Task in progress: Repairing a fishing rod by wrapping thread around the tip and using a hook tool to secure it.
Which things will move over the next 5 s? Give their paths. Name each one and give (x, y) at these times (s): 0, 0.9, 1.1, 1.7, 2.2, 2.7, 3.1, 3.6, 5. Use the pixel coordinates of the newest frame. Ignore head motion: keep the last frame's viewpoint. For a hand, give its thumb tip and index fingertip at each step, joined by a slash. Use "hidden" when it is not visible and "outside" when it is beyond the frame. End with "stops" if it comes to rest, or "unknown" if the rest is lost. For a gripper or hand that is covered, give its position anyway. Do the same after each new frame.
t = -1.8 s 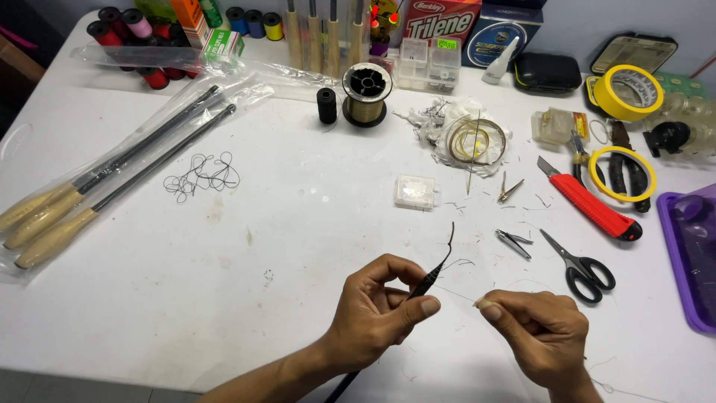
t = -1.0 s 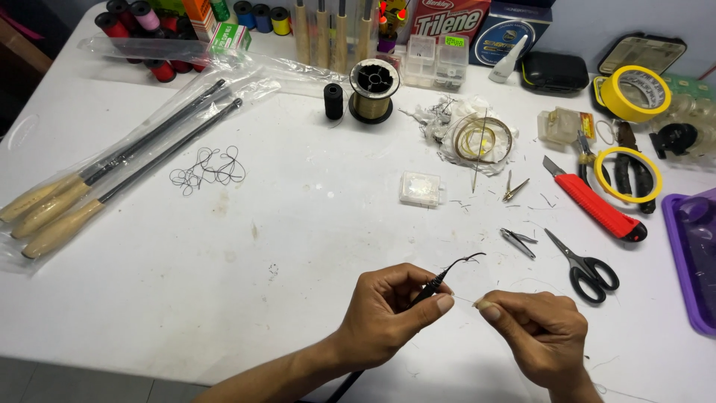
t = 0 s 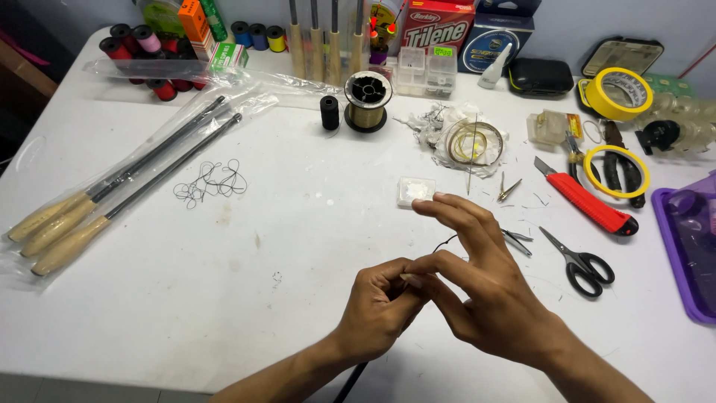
black fishing rod: (398, 302) (400, 293) (399, 294) (398, 294) (394, 301) (393, 298) (394, 298) (391, 294) (382, 286)
thin wrapping thread: hidden (497, 323) (493, 322) hidden hidden hidden hidden (481, 320) (547, 307)
gold nail clipper: (507, 189) hidden hidden (466, 284) (448, 288) (443, 289) (442, 290) (513, 237) (501, 253)
left hand: (427, 279)/(414, 302) (433, 278)/(429, 290) (433, 278)/(430, 292) (433, 278)/(435, 288) (431, 283)/(437, 283) (428, 281)/(436, 280) (429, 281)/(438, 277) (426, 276)/(423, 291) (417, 265)/(413, 278)
right hand: (417, 272)/(414, 270) (501, 182)/(517, 188) (504, 185)/(512, 197) (467, 307)/(489, 271) (443, 313)/(475, 289) (437, 313)/(468, 290) (438, 313)/(468, 294) (503, 256)/(548, 244) unknown

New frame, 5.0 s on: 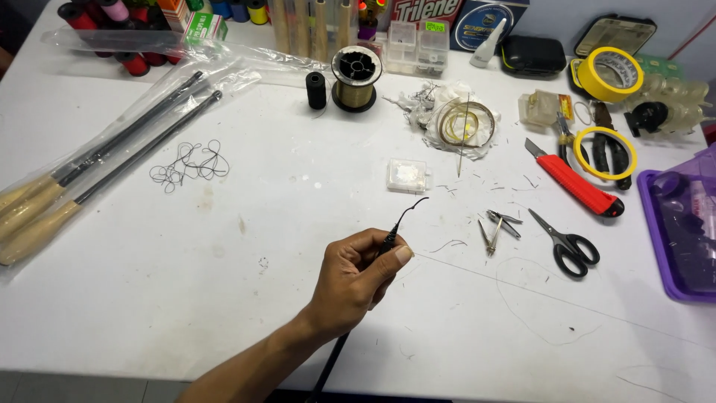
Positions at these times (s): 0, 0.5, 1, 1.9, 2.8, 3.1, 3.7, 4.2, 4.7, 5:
black fishing rod: (370, 274) (366, 275) (370, 278) (369, 271) (377, 268) (379, 270) (388, 276) (389, 285) (405, 292) (390, 284)
thin wrapping thread: (537, 293) (547, 308) (514, 317) (437, 257) (446, 257) (445, 256) (444, 260) (441, 262) (451, 273) (427, 293)
left hand: (406, 252)/(402, 266) (404, 248)/(401, 259) (406, 250)/(402, 263) (400, 260)/(369, 255) (389, 251)/(404, 247) (397, 255)/(395, 258) (398, 251)/(417, 264) (409, 275)/(400, 275) (425, 293)/(414, 285) (408, 271)/(404, 267)

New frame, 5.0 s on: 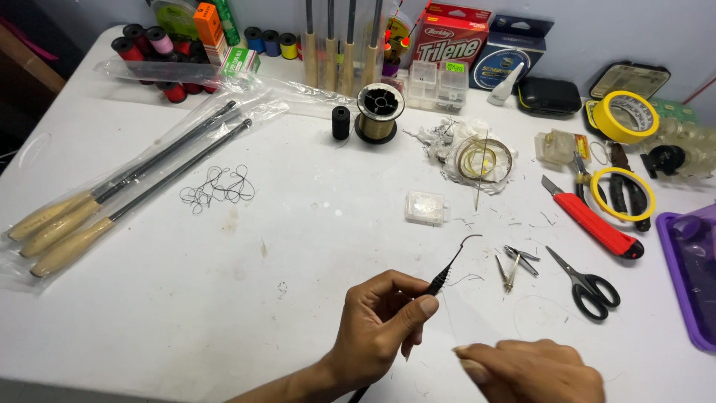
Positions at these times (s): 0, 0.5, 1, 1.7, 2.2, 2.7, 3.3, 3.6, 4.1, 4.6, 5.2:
black fishing rod: (414, 313) (416, 315) (416, 318) (417, 321) (412, 322) (409, 318) (405, 317) (405, 316) (414, 326) (418, 331) (416, 338)
thin wrapping thread: (451, 325) (473, 308) (481, 304) (484, 310) (487, 322) (486, 312) (484, 320) (487, 322) (490, 323) (489, 324) (480, 340)
left hand: (433, 302)/(428, 297) (443, 313)/(416, 301) (431, 298)/(440, 303) (442, 317)/(437, 283) (439, 313)/(435, 288) (427, 305)/(435, 272) (439, 308)/(413, 298) (439, 311)/(412, 302) (431, 314)/(439, 305) (441, 319)/(445, 321) (447, 332)/(431, 306)
right hand: (461, 350)/(455, 350) (507, 322)/(505, 321) (519, 320)/(515, 314) (525, 332)/(520, 328) (534, 349)/(530, 345) (536, 338)/(530, 330) (535, 350)/(532, 348) (543, 354)/(541, 351) (534, 343)/(531, 339) (531, 344)/(527, 339) (502, 371)/(503, 378)

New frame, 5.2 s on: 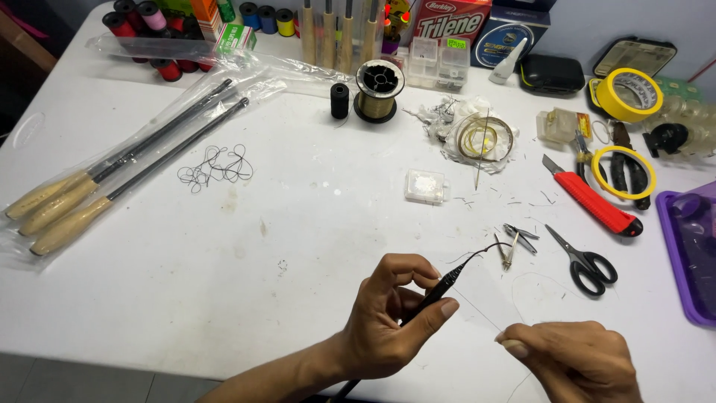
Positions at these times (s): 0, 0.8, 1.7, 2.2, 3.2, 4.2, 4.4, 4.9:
thin wrapping thread: (481, 312) (496, 299) (502, 300) (501, 297) (497, 303) (477, 307) (485, 303) (504, 302)
left hand: (449, 305)/(433, 279) (444, 292)/(437, 271) (445, 290)/(428, 280) (438, 282)/(451, 286) (435, 275)/(458, 299) (440, 303)/(431, 285) (438, 293)/(414, 288) (434, 282)/(438, 292)
right hand: (503, 342)/(503, 349) (540, 325)/(546, 314) (557, 329)/(569, 320) (549, 319)/(555, 309) (538, 324)/(546, 314) (509, 341)/(509, 332) (542, 336)/(530, 323) (560, 328)/(574, 322)

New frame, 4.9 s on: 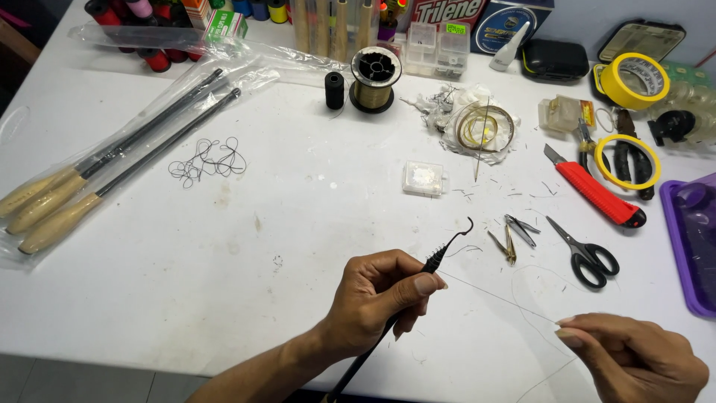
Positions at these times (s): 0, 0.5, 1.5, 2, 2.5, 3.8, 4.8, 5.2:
black fishing rod: (404, 300) (403, 301) (406, 304) (411, 306) (406, 306) (417, 312) (387, 290) (379, 284)
thin wrapping thread: (502, 299) (511, 297) (513, 298) (509, 299) (506, 298) (510, 305) (495, 315) (485, 303)
left hand: (430, 280)/(434, 290) (426, 272)/(442, 285) (434, 283)/(436, 289) (436, 283)/(445, 292) (440, 291)/(419, 288) (437, 284)/(454, 280) (431, 259)/(427, 270) (420, 253)/(419, 262)
right hand: (559, 324)/(574, 317) (576, 322)/(587, 321) (574, 317)/(586, 316) (567, 318)/(579, 317) (566, 320)/(576, 317) (554, 321)/(565, 319) (497, 182)/(500, 185) (478, 157)/(484, 166)

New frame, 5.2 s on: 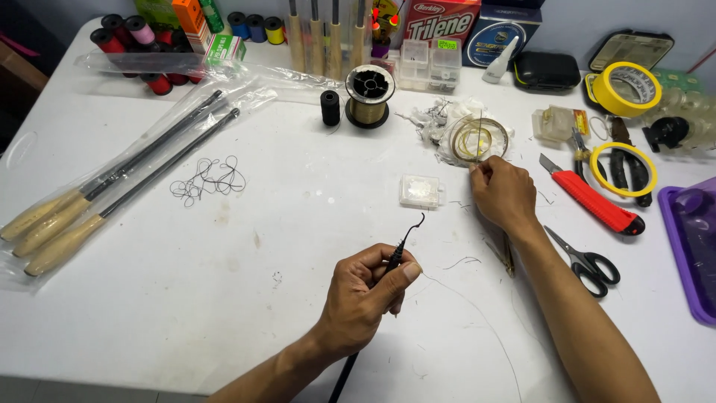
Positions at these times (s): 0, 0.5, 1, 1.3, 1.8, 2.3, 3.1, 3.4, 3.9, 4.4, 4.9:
black fishing rod: (376, 299) (378, 298) (377, 298) (377, 298) (378, 298) (380, 292) (379, 293) (377, 294) (375, 295) (370, 297) (358, 309)
thin wrapping thread: (481, 317) (478, 320) (476, 321) (478, 316) (474, 317) (474, 321) (473, 322) (471, 322) (472, 323) (470, 327) (456, 312)
thin metal hook needle tool: (478, 146) (468, 206) (459, 209) (458, 209) (468, 220) (439, 288) (436, 287) (453, 284) (501, 146) (477, 153) (477, 153)
left hand: (415, 267)/(415, 276) (416, 268)/(414, 279) (417, 269)/(415, 279) (416, 269)/(414, 277) (417, 269)/(415, 280) (416, 265)/(416, 279) (415, 267)/(416, 278) (415, 267)/(413, 278) (414, 265)/(412, 274) (410, 250)/(416, 254) (407, 236)/(405, 241)
right hand: (474, 168)/(481, 177) (489, 224)/(487, 233) (478, 222)/(478, 236) (479, 222)/(479, 236) (507, 242)/(499, 252) (498, 313)/(499, 321) (493, 310)/(496, 317) (509, 307)/(512, 312) (497, 178)/(500, 185) (457, 193)/(466, 196) (378, 326)/(376, 325)

